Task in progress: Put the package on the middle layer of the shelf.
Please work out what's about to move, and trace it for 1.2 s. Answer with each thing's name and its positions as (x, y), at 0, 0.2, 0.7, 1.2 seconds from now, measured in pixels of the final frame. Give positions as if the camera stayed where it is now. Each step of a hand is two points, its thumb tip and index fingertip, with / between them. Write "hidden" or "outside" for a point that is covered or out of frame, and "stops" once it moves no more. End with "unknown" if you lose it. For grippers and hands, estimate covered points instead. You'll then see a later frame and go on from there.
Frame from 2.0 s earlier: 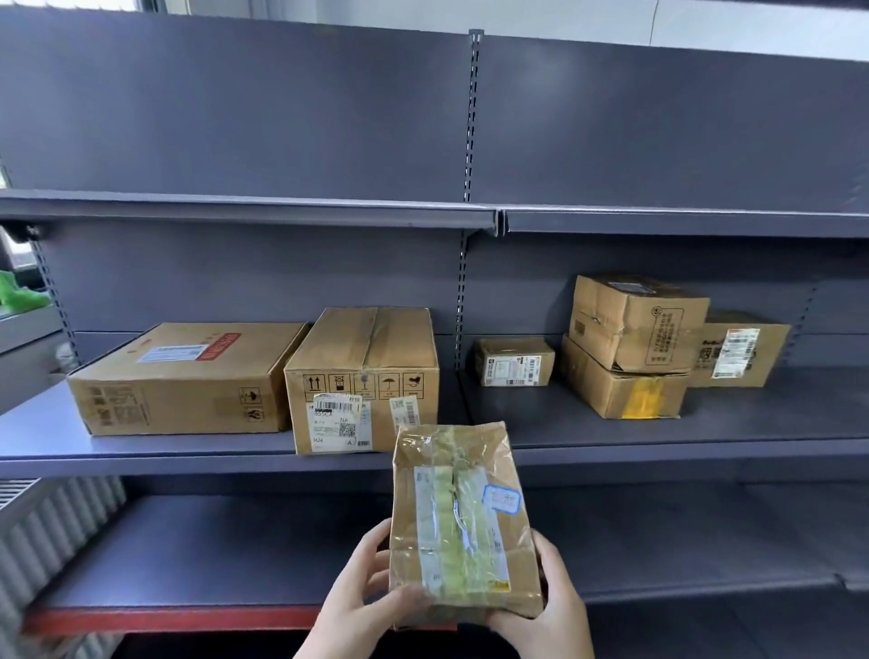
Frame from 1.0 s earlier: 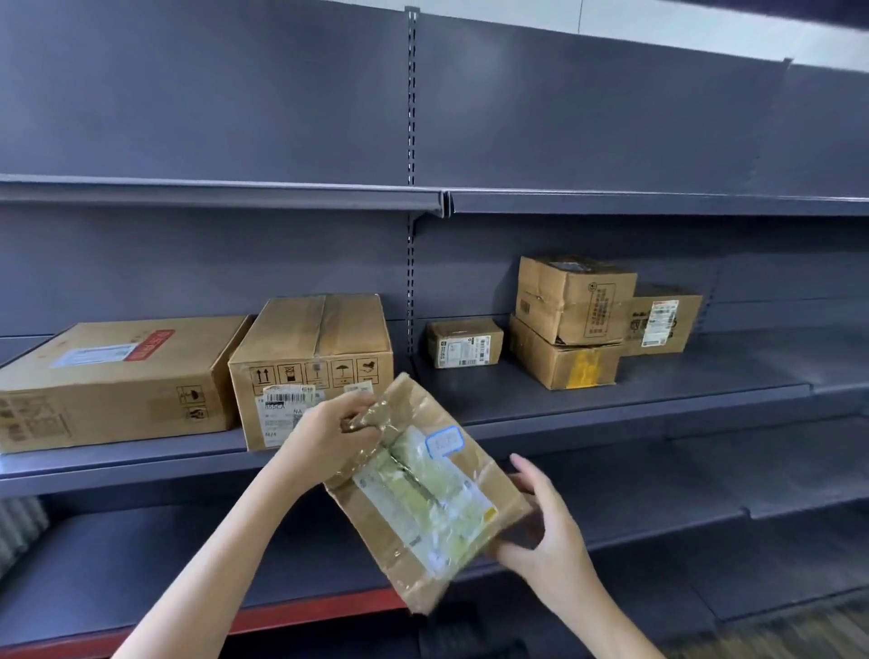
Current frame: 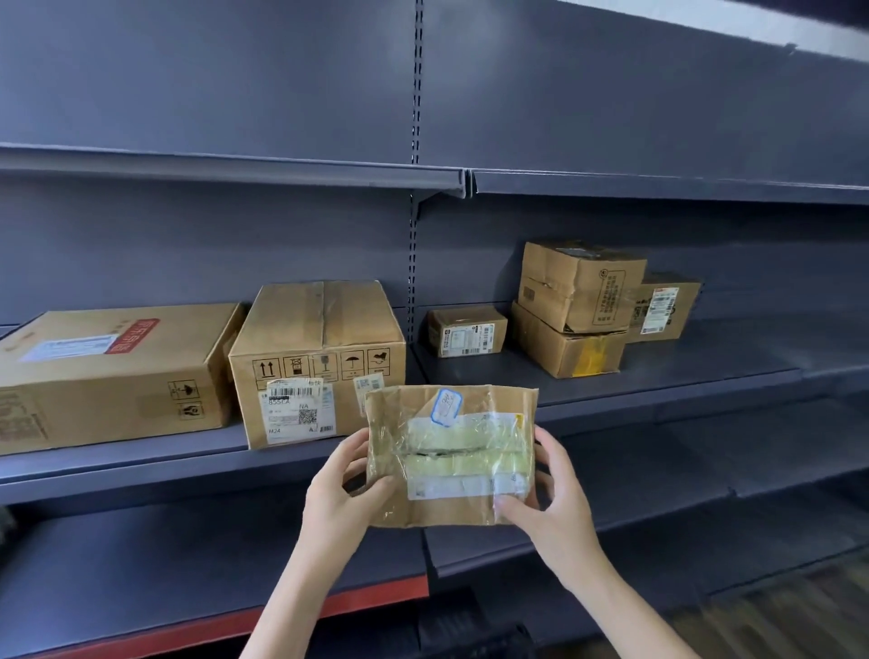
small brown cardboard package with yellowish tape and a blue sticker: (451, 455) (472, 440) (515, 365) (485, 293)
left hand: (393, 476)/(381, 428) (414, 480)/(408, 417) (466, 402)/(478, 347) (464, 312)/(450, 286)
right hand: (496, 502)/(519, 429) (515, 485)/(539, 415) (544, 395)/(567, 345) (506, 314)/(521, 282)

